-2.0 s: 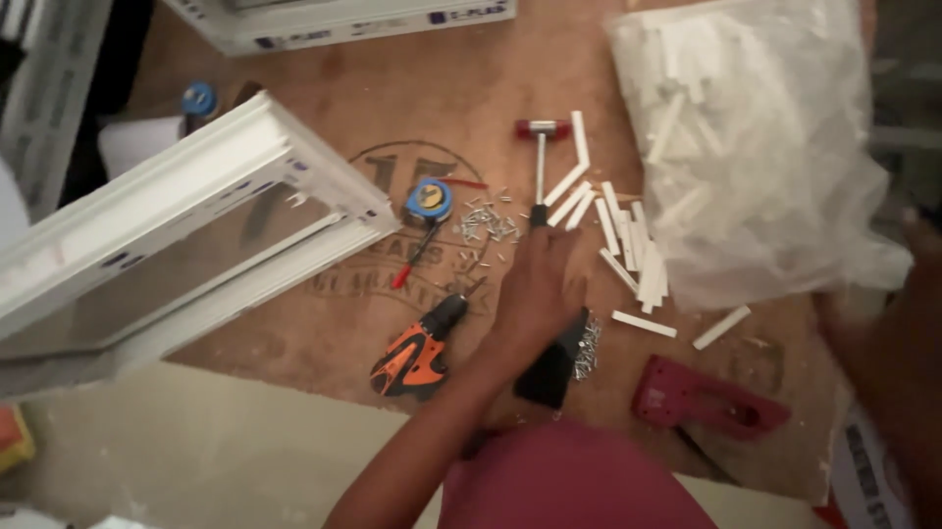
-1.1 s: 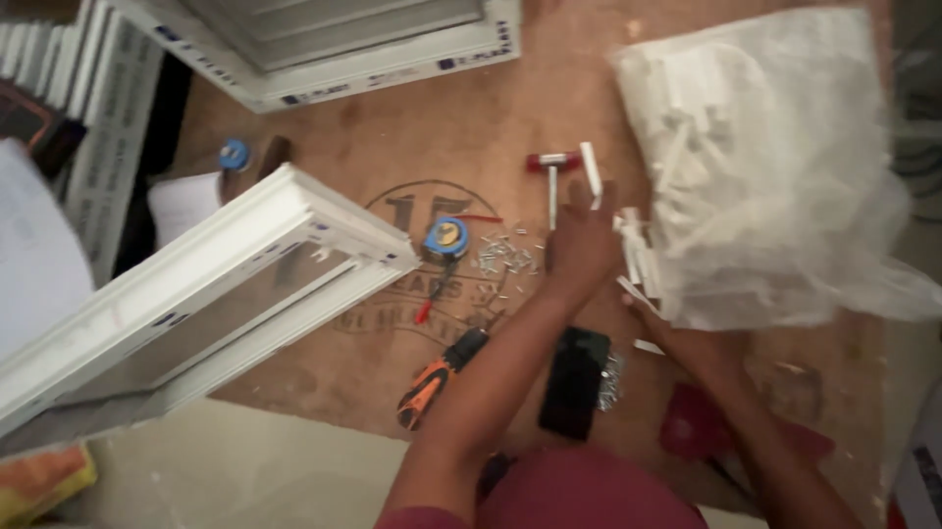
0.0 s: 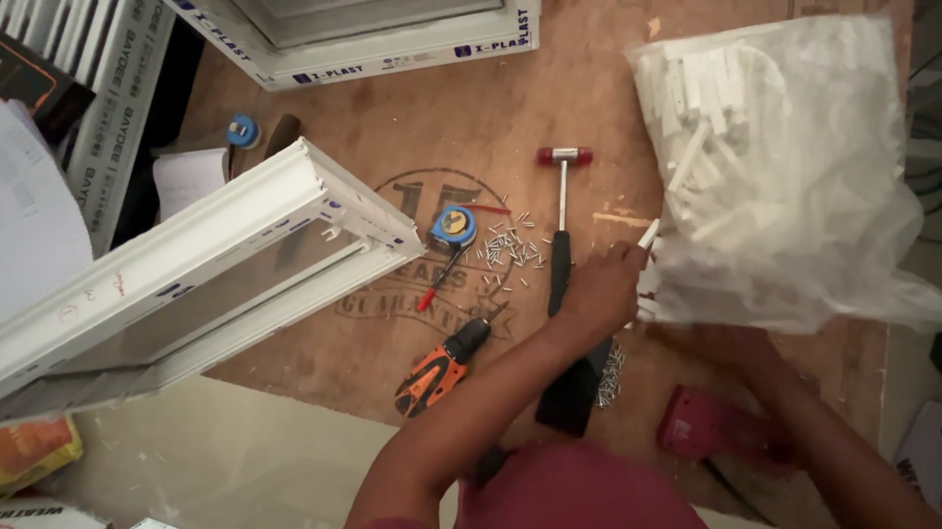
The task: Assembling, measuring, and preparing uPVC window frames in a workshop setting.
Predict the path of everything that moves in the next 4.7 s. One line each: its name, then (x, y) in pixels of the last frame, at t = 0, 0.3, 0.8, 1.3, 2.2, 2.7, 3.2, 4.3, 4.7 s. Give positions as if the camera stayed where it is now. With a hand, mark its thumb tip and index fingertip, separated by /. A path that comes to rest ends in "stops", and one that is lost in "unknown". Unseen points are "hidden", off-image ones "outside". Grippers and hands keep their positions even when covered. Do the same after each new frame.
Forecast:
translucent plastic bag of white strips: (773, 169) (773, 169) (773, 169) (773, 169) (773, 169) (773, 169) (780, 167) (799, 127) (798, 89)
bunch of white plastic strips: (648, 279) (645, 288) (655, 320) (660, 326) (684, 330) (703, 337) (729, 310) (804, 288) (805, 244)
left hand: (647, 304)/(641, 263) (638, 288)/(644, 264) (644, 313)/(649, 291) (643, 315)/(634, 282) (666, 312)/(660, 272) (670, 328)/(665, 303) (704, 341)/(732, 311) (787, 256)/(862, 231) (840, 194)/(936, 133)
right hand: (650, 351)/(661, 295) (640, 340)/(649, 291) (671, 325)/(678, 288) (673, 335)/(681, 301) (652, 343)/(698, 296) (682, 344)/(703, 298) (690, 345)/(705, 313) (850, 224)/(818, 214) (858, 157)/(851, 129)

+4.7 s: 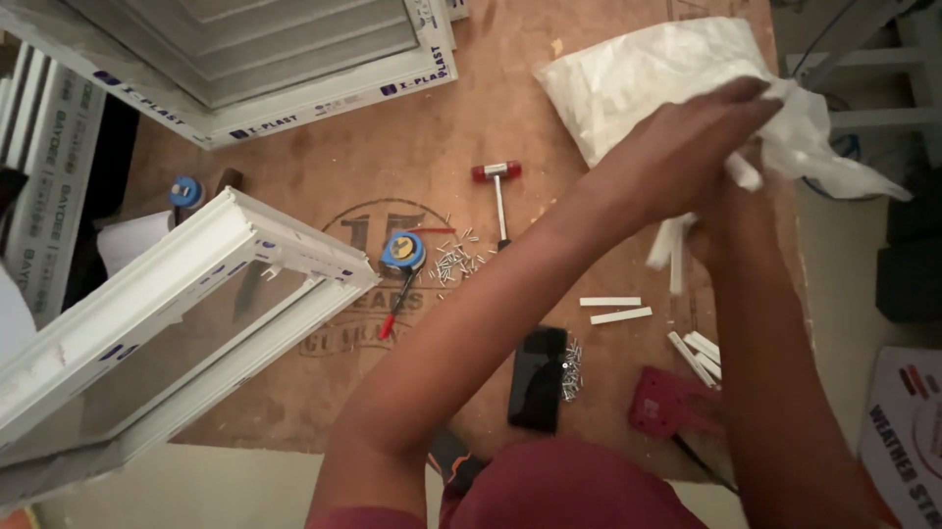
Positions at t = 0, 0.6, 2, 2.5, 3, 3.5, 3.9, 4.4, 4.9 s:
translucent plastic bag of white strips: (670, 81) (657, 86) (667, 106) (660, 101) (664, 104) (664, 101) (672, 105) (669, 110) (667, 111)
bunch of white plastic strips: (699, 213) (701, 328) (701, 328) (700, 332) (693, 314) (667, 295) (658, 289) (636, 300) (620, 306)
left hand: (717, 164)/(775, 101) (702, 164)/(758, 105) (689, 199)/(747, 162) (683, 209)/(739, 167) (683, 208)/(734, 182) (685, 218)/(733, 186) (687, 238)/(731, 192) (680, 237)/(730, 192) (672, 226)/(728, 195)
right hand: (725, 130)/(721, 108) (684, 174)/(690, 148) (729, 272)/(737, 256) (705, 277)/(707, 241) (696, 349)/(695, 280) (674, 333)/(676, 260) (664, 326)/(677, 255) (644, 335)/(640, 263) (620, 333)/(608, 261)

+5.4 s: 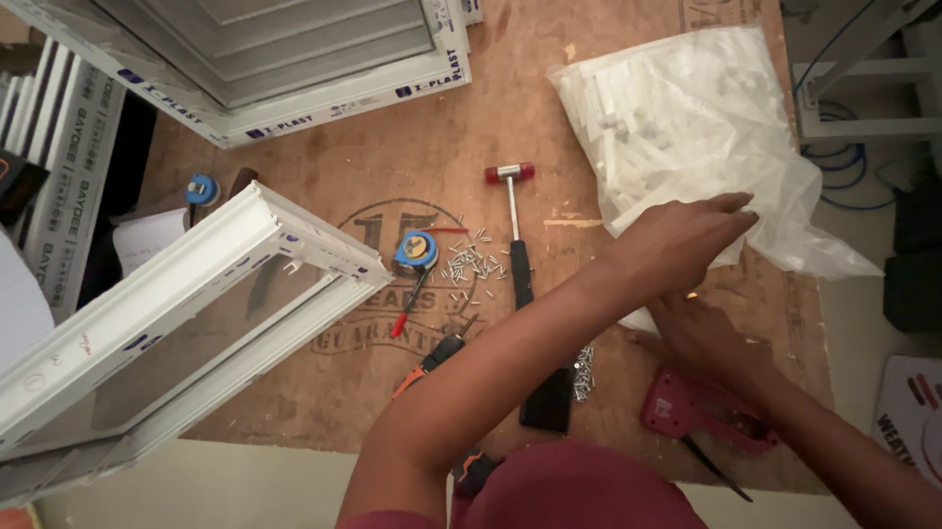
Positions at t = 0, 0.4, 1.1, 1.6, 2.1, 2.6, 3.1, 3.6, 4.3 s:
translucent plastic bag of white strips: (686, 129) (689, 118) (686, 134) (687, 117) (686, 121) (680, 115) (679, 113) (700, 112) (709, 97)
bunch of white plastic strips: (640, 320) (643, 321) (667, 309) (717, 284) (694, 300) hidden hidden hidden hidden
left hand: (692, 250)/(749, 217) (699, 247)/(754, 214) (693, 255)/(747, 223) (696, 261)/(764, 221) (723, 250)/(775, 215) (731, 245)/(779, 214) (720, 243)/(779, 197) (697, 230)/(772, 206) (749, 192)/(832, 147)
right hand: (633, 339)/(638, 287) (619, 332)/(626, 278) (645, 313)/(667, 271) (702, 277)/(689, 279) (690, 234)/(689, 242) (714, 219)/(709, 208) (719, 265)/(714, 251) (623, 303)/(629, 284) (756, 224)/(768, 228)

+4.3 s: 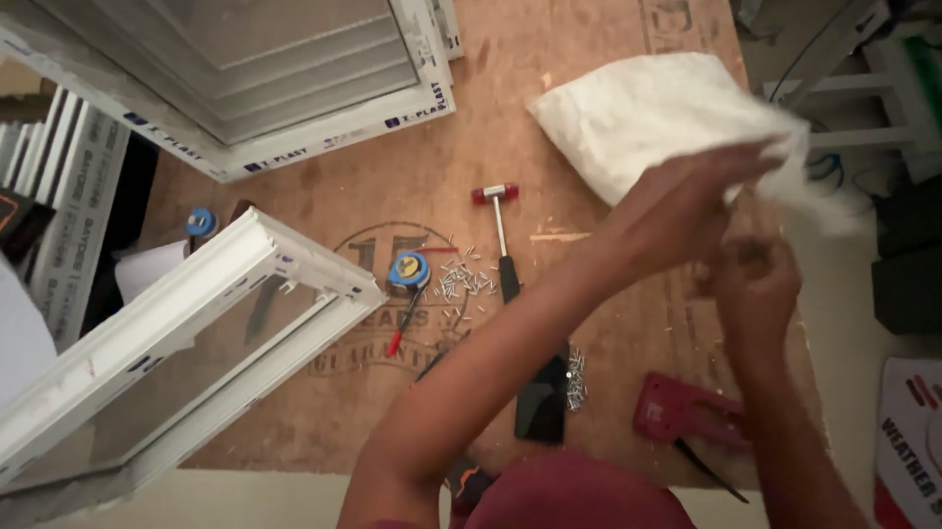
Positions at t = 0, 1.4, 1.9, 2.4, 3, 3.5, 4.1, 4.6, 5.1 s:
translucent plastic bag of white strips: (662, 121) outside outside outside outside outside outside hidden hidden
left hand: (708, 205)/(776, 160) outside outside outside outside outside outside outside outside

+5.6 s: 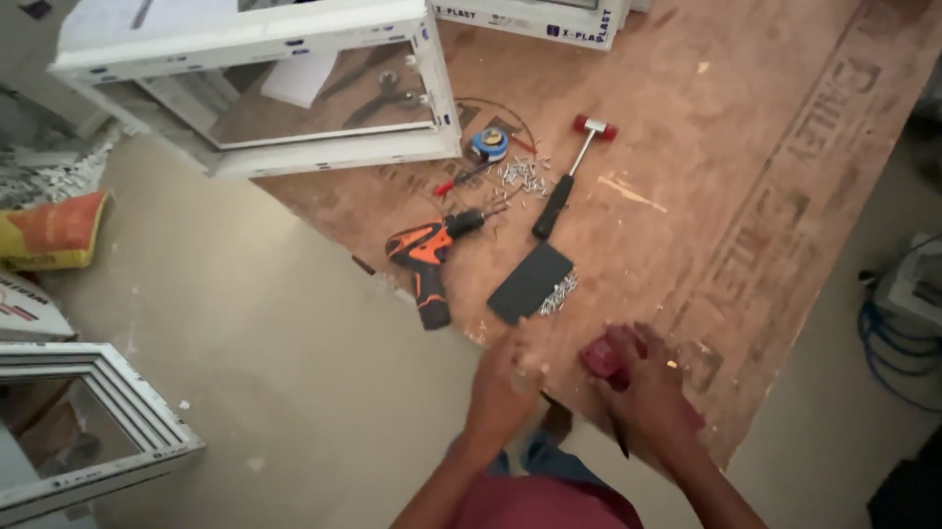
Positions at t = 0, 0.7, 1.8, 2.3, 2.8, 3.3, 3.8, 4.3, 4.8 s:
red staple gun: (626, 370) (623, 350) stops
handful of silver screws: (523, 175) (523, 175) (499, 140) (501, 142) (498, 147) (475, 142) (488, 144) hidden hidden
left hand: (539, 371)/(524, 327) (448, 215)/(440, 179) (479, 171)/(474, 133) (483, 170)/(485, 123) (477, 152)/(494, 119) (472, 153)/(480, 120) (473, 149)/(488, 128) (498, 158)/(509, 148) (510, 179)/(518, 171)
right hand: (595, 384)/(615, 326) (528, 226)/(556, 202) (529, 166)/(527, 153) (527, 143)/(513, 128) (481, 181)/(512, 122) (479, 153)/(480, 127) (500, 162)/(499, 144) (510, 179)/(520, 159) (514, 187)/(518, 166)

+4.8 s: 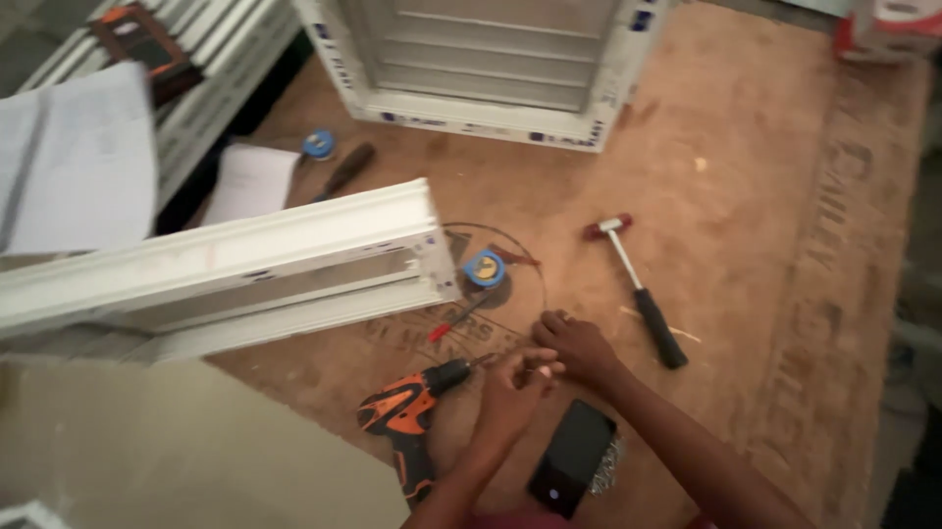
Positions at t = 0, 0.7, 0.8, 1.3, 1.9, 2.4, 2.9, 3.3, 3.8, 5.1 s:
handful of silver screws: hidden (563, 346) (561, 349) (551, 365) (538, 385) (527, 387) (548, 388) (570, 390) (573, 393) (584, 376)
left hand: (544, 369)/(551, 355) (547, 345)/(575, 350) (543, 342)/(576, 346) (540, 346)/(564, 338) (523, 363)/(546, 369) (515, 366)/(536, 372) (536, 364)/(555, 372) (565, 367)/(581, 373) (571, 366)/(585, 379) (581, 351)/(597, 360)
right hand: (540, 357)/(540, 332) (555, 312)/(576, 319) (548, 316)/(571, 323) (546, 357)/(553, 351) (557, 376)/(538, 339) (614, 385)/(579, 365) (633, 385)/(621, 370) (637, 371)/(642, 357) (667, 376)/(669, 358) (615, 371)/(616, 361)

